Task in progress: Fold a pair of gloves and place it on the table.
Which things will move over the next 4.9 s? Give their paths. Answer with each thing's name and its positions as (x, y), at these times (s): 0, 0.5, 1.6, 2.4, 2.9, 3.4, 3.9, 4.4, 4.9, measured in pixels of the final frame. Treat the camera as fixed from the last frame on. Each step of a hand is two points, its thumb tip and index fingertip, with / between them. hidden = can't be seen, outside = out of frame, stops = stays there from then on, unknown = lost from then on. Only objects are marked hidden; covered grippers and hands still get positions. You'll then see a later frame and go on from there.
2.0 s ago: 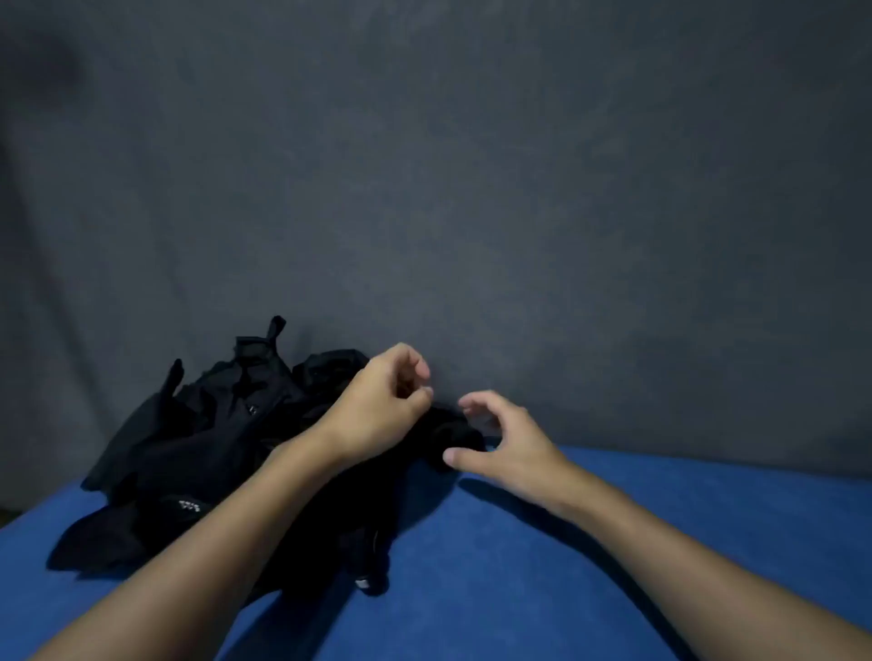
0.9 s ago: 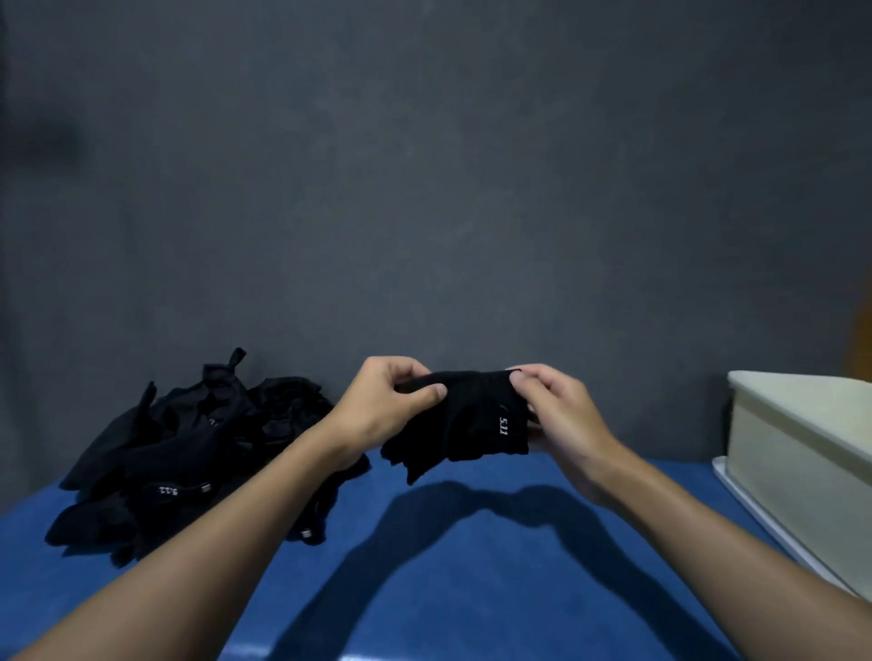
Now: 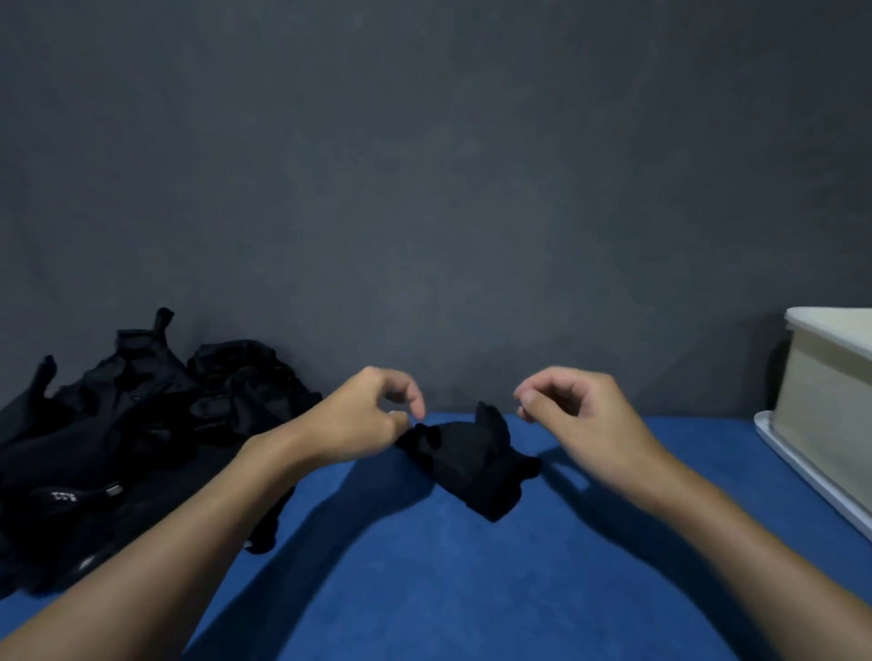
black fingerless glove: (473, 461) (455, 495) (438, 489) (435, 481) (437, 477) (427, 476) (443, 515) stops
black fingerless glove: hidden (283, 420) (283, 420) (283, 420) (283, 420) (283, 420) (283, 420) (262, 409) (307, 367)
left hand: (397, 417)/(421, 421) (461, 457)/(449, 448) (427, 496)/(408, 415) (430, 496)/(420, 439) (427, 497)/(418, 440) (410, 478)/(402, 431) (233, 483)/(242, 409) (229, 481)/(220, 403) (246, 440)/(234, 369)
right hand: (522, 394)/(515, 410) (490, 460)/(488, 467) (455, 448)/(455, 421) (443, 499)/(446, 443) (456, 502)/(456, 444) (439, 479)/(441, 432) (284, 462)/(294, 423) (261, 417)/(265, 409) (316, 353)/(326, 358)

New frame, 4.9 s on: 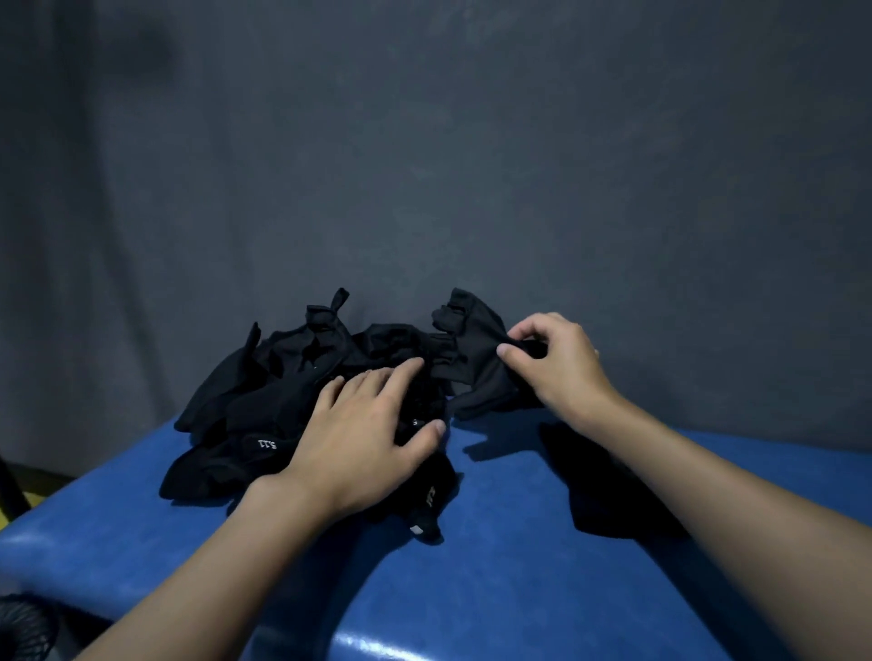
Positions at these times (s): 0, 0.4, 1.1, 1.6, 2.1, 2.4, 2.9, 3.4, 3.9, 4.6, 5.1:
black fingerless glove: (484, 354) (554, 366) (639, 434) (647, 429) (608, 435) (606, 450) (611, 441) (610, 454) (613, 457) (601, 457) (600, 457)
left hand: (447, 415)/(422, 349) (521, 409)/(544, 336) (654, 387)/(628, 369) (629, 361)/(611, 337) (580, 402)/(570, 362) (585, 426)/(570, 409) (598, 458)/(593, 438) (586, 454)/(574, 431) (602, 461)/(571, 433) (586, 440)/(571, 422) (588, 445)/(567, 413)
right hand: (493, 341)/(507, 346) (585, 368)/(585, 374) (654, 398)/(660, 385) (684, 389)/(694, 391) (643, 412)/(638, 411) (638, 444)/(638, 438) (623, 451)/(636, 408) (673, 449)/(645, 439) (692, 449)/(669, 453) (628, 438)/(614, 419) (627, 443)/(624, 417)

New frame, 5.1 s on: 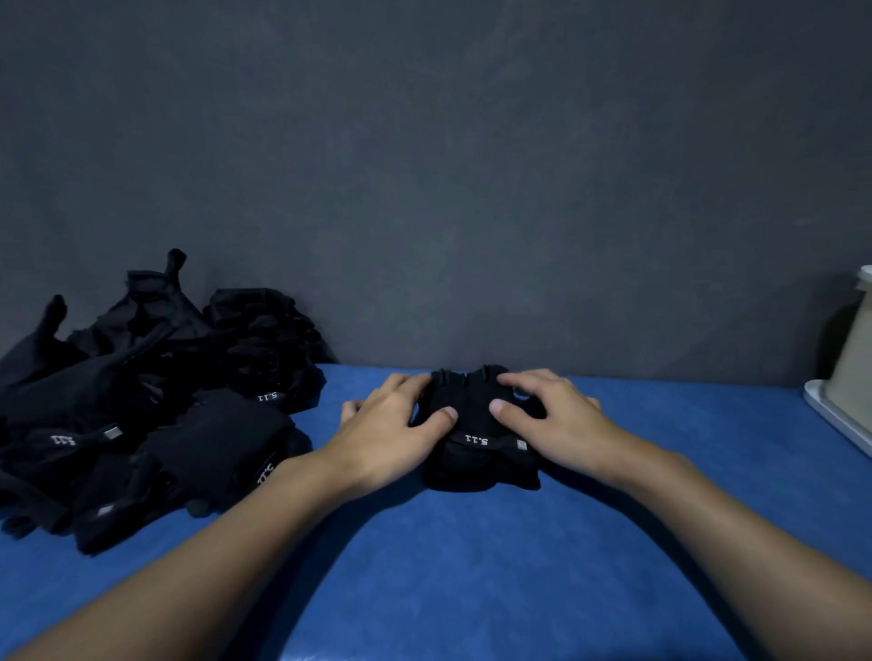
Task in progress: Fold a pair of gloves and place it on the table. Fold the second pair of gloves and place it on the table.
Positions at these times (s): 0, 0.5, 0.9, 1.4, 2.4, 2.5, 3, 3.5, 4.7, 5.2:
black fingerless glove: (477, 473) (477, 473) (477, 473) (477, 473) (480, 475) (484, 474) (505, 455) (478, 425) (668, 393) (667, 380)
black fingerless glove: (471, 412) (471, 403) (473, 407) (471, 411) (472, 408) (475, 408) (484, 406) (468, 383) (652, 363) (652, 353)
left hand: (451, 401)/(438, 370) (450, 406)/(444, 374) (458, 400)/(460, 374) (455, 435)/(452, 396) (464, 502)/(477, 436) (463, 494)/(467, 448) (477, 431)/(473, 424) (458, 396)/(438, 387) (671, 395)/(650, 376) (680, 390)/(658, 365)
right hand: (490, 395)/(495, 369) (484, 397)/(482, 361) (489, 400)/(474, 380) (490, 458)/(474, 398) (509, 448)/(501, 444) (502, 497)/(492, 426) (526, 408)/(525, 423) (512, 427)/(519, 371) (729, 406)/(727, 366) (720, 396)/(723, 353)

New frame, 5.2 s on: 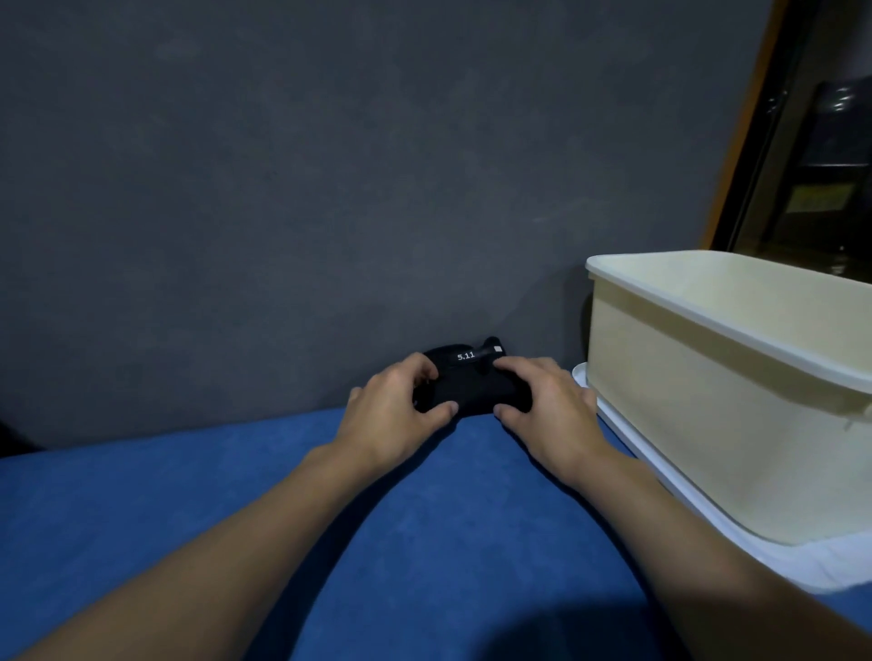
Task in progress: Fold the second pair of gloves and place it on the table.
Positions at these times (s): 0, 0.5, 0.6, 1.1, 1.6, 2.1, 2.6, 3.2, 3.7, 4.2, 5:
black fingerless glove: (470, 384) (486, 375) stops
black fingerless glove: (461, 357) (484, 346) stops
black fingerless glove: outside outside outside outside outside outside (127, 495) (145, 464) (193, 532) (194, 539) (81, 601)
left hand: (458, 402)/(436, 378) (336, 409)/(315, 403) (248, 428)/(223, 429) outside outside outside (120, 397)/(137, 398) (114, 417)/(121, 382) (172, 494)/(179, 457) (192, 552)/(196, 472) outside
right hand: (497, 399)/(496, 354) (378, 397)/(379, 354) (302, 419)/(299, 376) outside outside (18, 491)/outside (147, 498)/(110, 441) (203, 442)/(221, 381) (243, 488)/(255, 442) (201, 581)/(249, 468) outside

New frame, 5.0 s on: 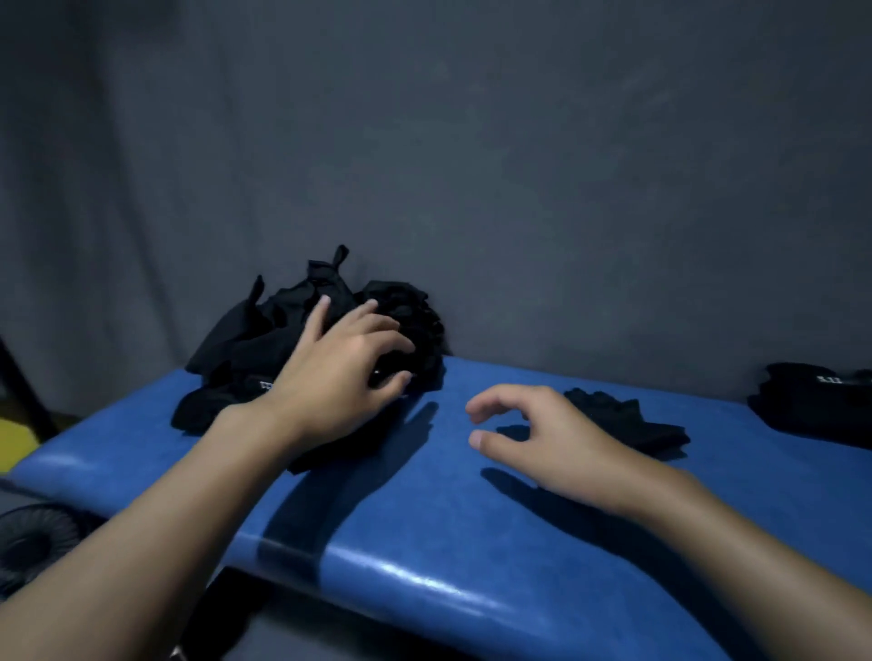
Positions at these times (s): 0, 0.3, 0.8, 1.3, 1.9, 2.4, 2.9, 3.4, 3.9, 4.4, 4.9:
black fingerless glove: (416, 365) (416, 365) (416, 365) (416, 365) (413, 367) (462, 352) (509, 363) (548, 368) (599, 384) (600, 410) (605, 397)
black fingerless glove: (347, 447) (347, 447) (344, 413) (371, 429) (392, 436) stops
left hand: (412, 369)/(417, 339) (319, 395)/(338, 353) (307, 400)/(324, 358) (347, 391)/(363, 353) (369, 425)/(379, 399) (377, 413)/(386, 382) (468, 337)/(443, 287) (526, 326)/(514, 331) (536, 371)/(560, 359) (573, 405)/(573, 398) (585, 400)/(578, 378)
right hand: (468, 433)/(463, 413) (357, 420)/(364, 392) (385, 401)/(373, 378) (389, 423)/(396, 400) (420, 376)/(400, 382) (487, 333)/(471, 297) (545, 347)/(546, 288) (585, 353)/(579, 345) (645, 382)/(638, 365) (651, 401)/(633, 398) (653, 394)/(638, 377)

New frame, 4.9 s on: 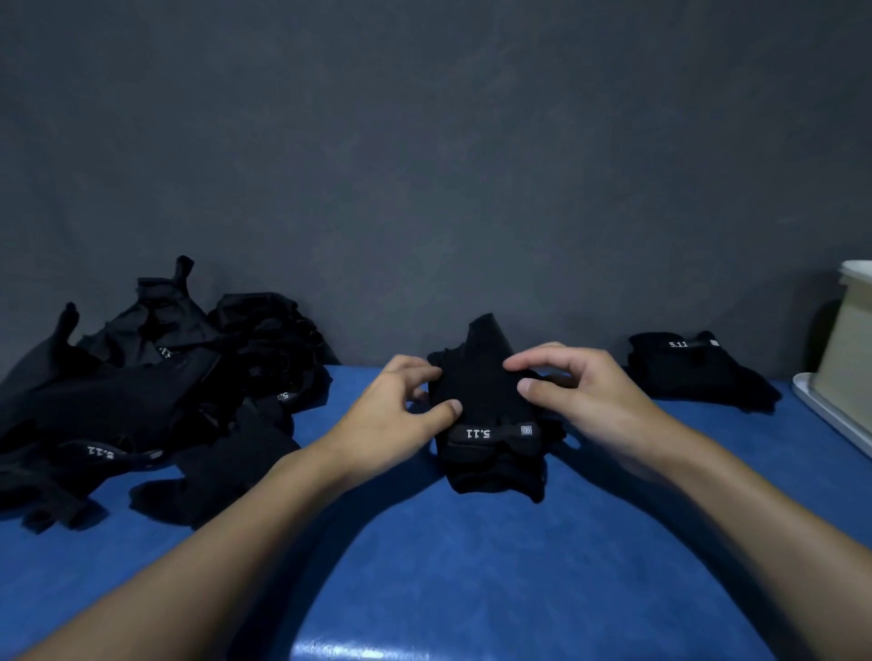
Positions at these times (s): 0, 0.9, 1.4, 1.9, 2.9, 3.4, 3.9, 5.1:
black fingerless glove: (496, 476) (496, 476) (496, 476) (496, 476) (505, 490) (505, 490) (515, 460) (516, 428)
black fingerless glove: (486, 390) (491, 413) (495, 414) (488, 411) (499, 430) (504, 420) (509, 414) (503, 392)
left hand: (458, 399)/(453, 376) (470, 421)/(448, 391) (482, 446)/(497, 420) (473, 489)/(491, 423) (482, 451)/(483, 416) (482, 435)/(489, 418) (482, 466)/(494, 431) (480, 407)/(456, 393)
right hand: (519, 384)/(503, 369) (518, 427)/(513, 398) (526, 423)/(519, 404) (523, 486)/(498, 435) (515, 447)/(512, 405) (538, 524)/(505, 446) (546, 440)/(522, 451) (522, 453)/(544, 391)

